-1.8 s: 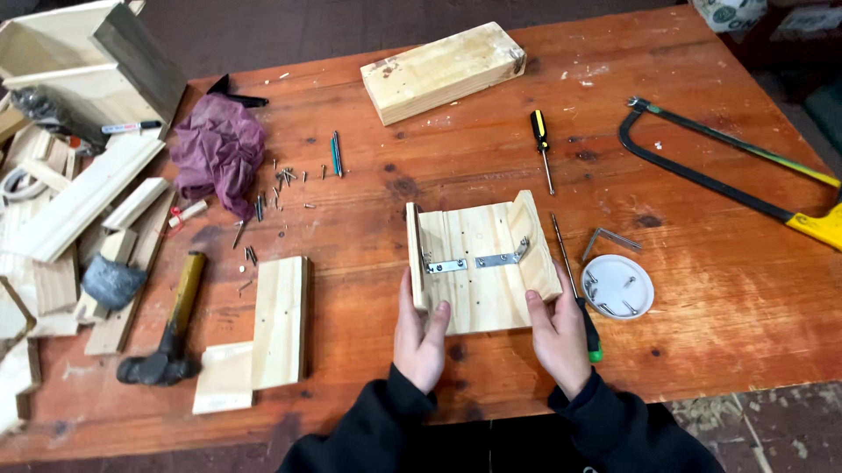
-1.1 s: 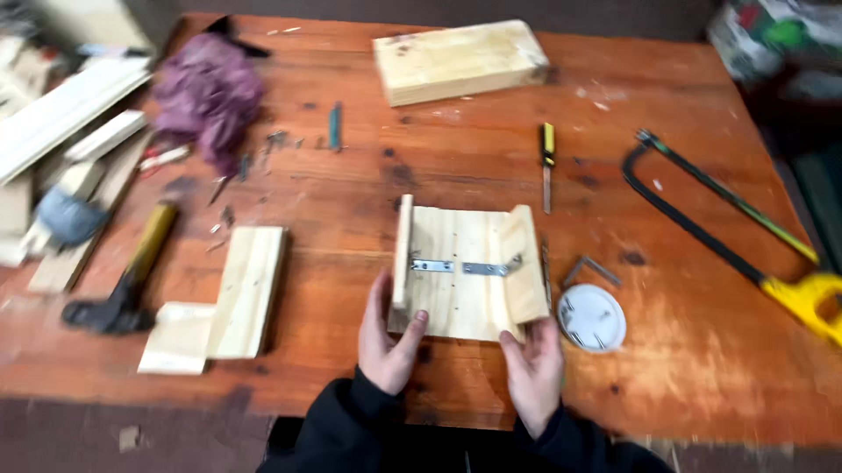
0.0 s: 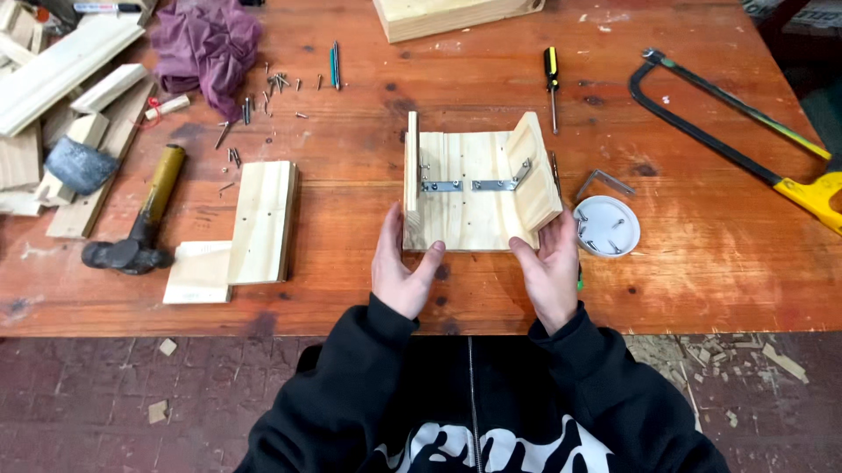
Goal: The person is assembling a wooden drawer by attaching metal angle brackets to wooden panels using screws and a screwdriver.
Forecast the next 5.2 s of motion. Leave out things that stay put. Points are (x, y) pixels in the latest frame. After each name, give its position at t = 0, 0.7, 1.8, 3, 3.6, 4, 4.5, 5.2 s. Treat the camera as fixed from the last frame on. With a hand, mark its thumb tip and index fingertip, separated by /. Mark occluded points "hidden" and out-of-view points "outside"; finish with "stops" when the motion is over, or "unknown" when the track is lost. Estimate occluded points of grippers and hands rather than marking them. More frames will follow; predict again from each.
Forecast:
partly assembled wooden drawer: (474, 189) (471, 191) (469, 157) (468, 149) stops
wooden panel with two holes: (261, 222) (261, 222) (261, 222) (259, 206) (463, 265) (469, 261) (485, 288) (490, 275)
left hand: (440, 243)/(392, 202) (436, 249)/(391, 205) (322, 255)/(277, 229) (273, 266)/(220, 230) (413, 309)/(424, 249) (428, 307)/(431, 249) (475, 337)/(470, 279) (479, 314)/(473, 278)
right hand: (509, 244)/(556, 197) (521, 247)/(575, 204) (441, 228)/(443, 227) (280, 200)/(281, 140) (491, 289)/(520, 231) (504, 283)/(528, 245) (643, 200)/(659, 192) (637, 185)/(643, 179)

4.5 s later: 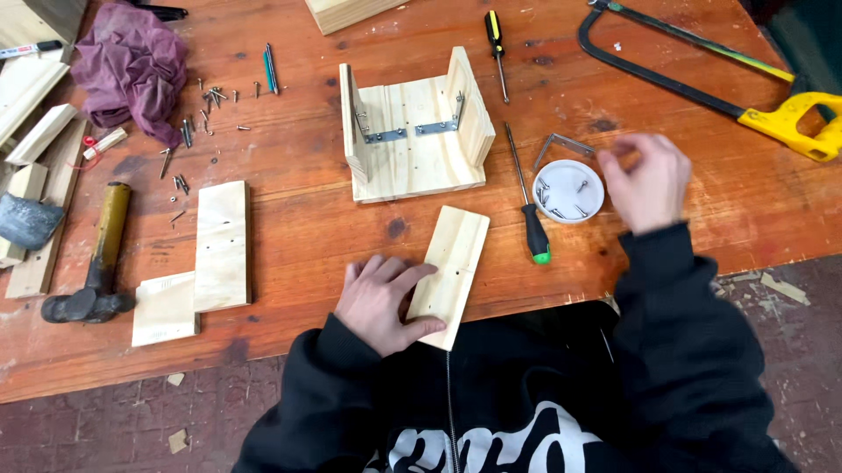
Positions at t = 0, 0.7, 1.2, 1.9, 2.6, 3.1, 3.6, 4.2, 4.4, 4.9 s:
wooden panel with two holes: (449, 276) (450, 262) (450, 261) (448, 262) (448, 261) (447, 261) (448, 261) (450, 261) (449, 260) (455, 257)
metal angle bracket: (556, 139) (564, 138) (512, 212) (459, 251) (459, 251) (459, 251) (460, 251) stops
left hand: (443, 328)/(432, 269) (445, 304)/(434, 269) (450, 299)/(431, 248) (456, 301)/(431, 247) (456, 301)/(431, 247) (457, 300)/(430, 247) (458, 300)/(431, 247) (454, 300)/(434, 246) (453, 299)/(433, 244) (462, 295)/(440, 242)
right hand: (599, 157)/(613, 146) (592, 143)/(596, 135) (543, 192)/(539, 172) (462, 250)/(466, 212) (471, 255)/(465, 223) (470, 254)/(467, 223) (471, 253)/(467, 223) (484, 260)/(480, 220) (545, 222)/(546, 197) (546, 204)/(537, 200)

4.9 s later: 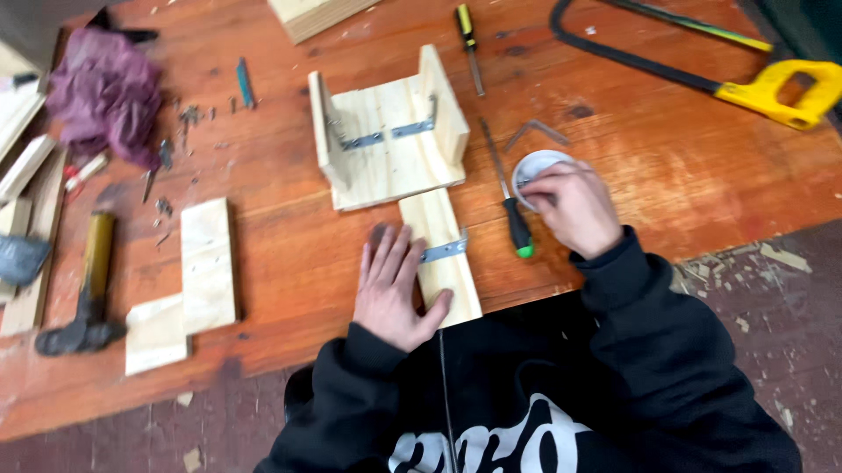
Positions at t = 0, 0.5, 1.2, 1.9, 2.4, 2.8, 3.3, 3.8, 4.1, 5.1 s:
metal angle bracket: (450, 248) (456, 248) (451, 248) (439, 249) (435, 251) (430, 252) (427, 253) (448, 248) stops
screwdriver with black and green handle: (509, 201) (509, 201) (509, 201) (509, 201) (509, 201) (509, 201) (509, 201) (509, 201) (506, 200) (475, 198)
small metal screw: hidden hidden hidden (450, 240) hidden hidden hidden (440, 248) (440, 248) (421, 249)
left hand: (450, 295)/(424, 243) (462, 302)/(427, 238) (454, 296)/(422, 247) (453, 300)/(427, 262) (450, 299)/(426, 262) (450, 298)/(424, 260) (451, 300)/(425, 259) (461, 313)/(430, 257) (468, 328)/(438, 255) (470, 330)/(444, 250)
right hand: (528, 196)/(520, 193) (524, 195)/(525, 197) (535, 180)/(534, 179) (452, 238)/(424, 207) (455, 243)/(414, 213) (450, 248)/(421, 233) (441, 248)/(426, 237) (503, 253)/(516, 224) (511, 242)/(520, 215) (508, 178)/(493, 142)

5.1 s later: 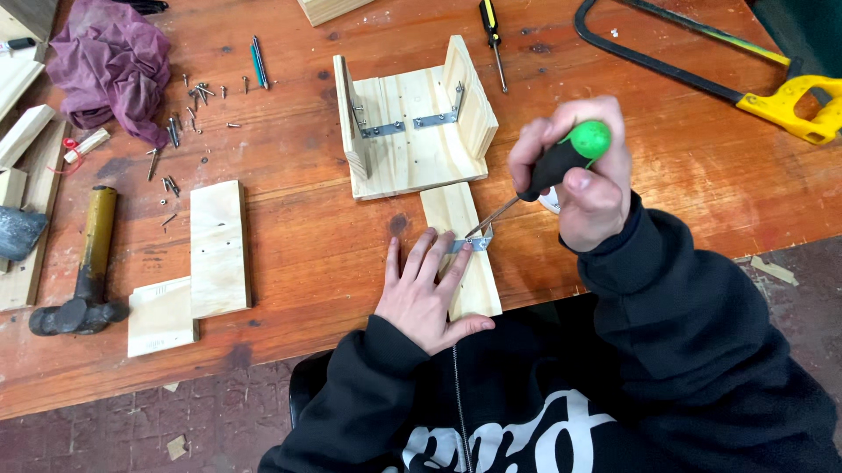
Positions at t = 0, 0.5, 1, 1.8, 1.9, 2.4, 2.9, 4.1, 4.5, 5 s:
wooden panel with two holes: (460, 252) (461, 251) (460, 252) (461, 252) (461, 253) (461, 253) (459, 250) (400, 176) stops
metal angle bracket: (478, 243) (478, 242) (477, 243) (477, 242) (477, 243) (473, 243) (473, 243) (419, 207) stops
screwdriver with black and green handle: (529, 192) (515, 197) (490, 191) (507, 184) (538, 170) (539, 203) (516, 211) (514, 211) (600, 239) (514, 265)
small metal screw: (467, 242) (469, 242) (468, 242) (468, 241) (468, 241) (468, 241) (468, 241) (411, 202) stops
left hand: (495, 327)/(470, 246) (496, 329)/(470, 246) (494, 327)/(469, 246) (494, 325)/(466, 246) (493, 324)/(466, 245) (461, 276)/(425, 243) (463, 272)/(428, 244) (395, 208)/(377, 191) stops
right hand: (572, 173)/(553, 135) (543, 180)/(518, 145) (470, 188)/(485, 115) (510, 174)/(540, 119) (560, 166)/(622, 126) (538, 229)/(568, 239) (487, 282)/(496, 250) (514, 227)/(521, 197) (601, 247)/(593, 226) (523, 278)/(514, 268)

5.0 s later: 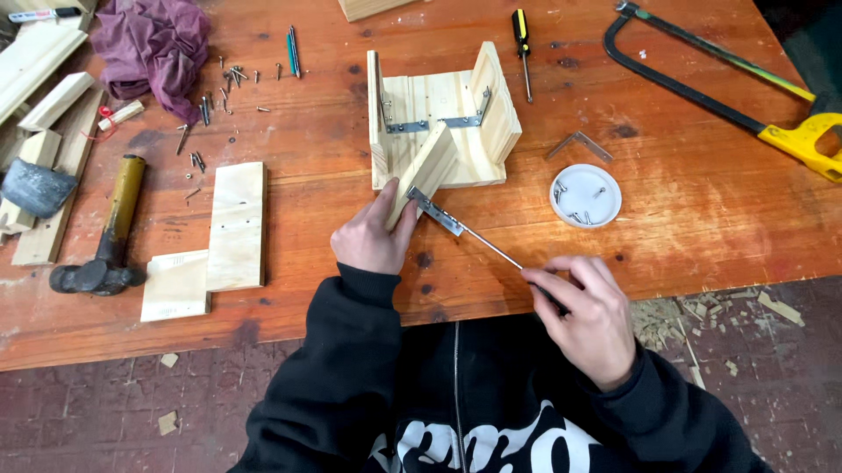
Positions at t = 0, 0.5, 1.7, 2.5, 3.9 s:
right hand: (535, 285)/(527, 274) (532, 279)/(525, 266) (526, 272)/(533, 255) (530, 273)/(526, 250) (535, 275)/(537, 266)

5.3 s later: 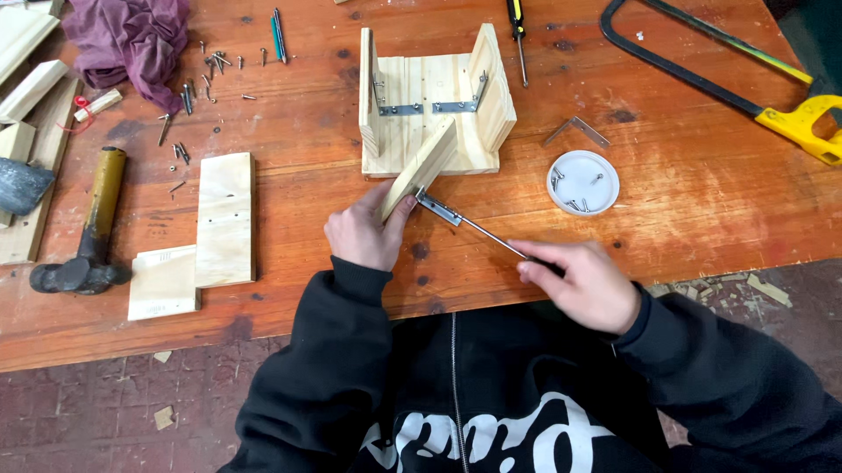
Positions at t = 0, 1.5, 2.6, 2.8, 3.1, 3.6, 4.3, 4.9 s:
wooden panel with two holes: (420, 169) (449, 217) (455, 231) (455, 231) (458, 209) (488, 189) (486, 188) (485, 181)
metal angle bracket: (435, 206) (457, 233) (454, 240) (454, 240) (467, 230) (500, 220) (498, 217) (487, 214)
screwdriver with black and green handle: (529, 258) (553, 204) stops
small metal screw: (428, 200) (454, 230) (458, 245) (457, 245) (462, 225) (492, 211) (489, 210) hidden
small metal screw: hidden hidden hidden hidden hidden hidden (553, 189) (475, 205)
left hand: (408, 197)/(395, 182) (435, 234)/(426, 205) (448, 237)/(437, 220) (447, 237)/(436, 221) (450, 217)/(434, 198) (477, 208)/(458, 194) (474, 210)/(453, 197) (466, 207)/(455, 195)
right hand: (527, 265)/(512, 243) (472, 274)/(476, 240) (461, 275)/(460, 270) (464, 274)/(459, 267) (523, 248)/(511, 237) (567, 184)/(570, 174) (555, 194)/(552, 189) (485, 211)/(480, 213)

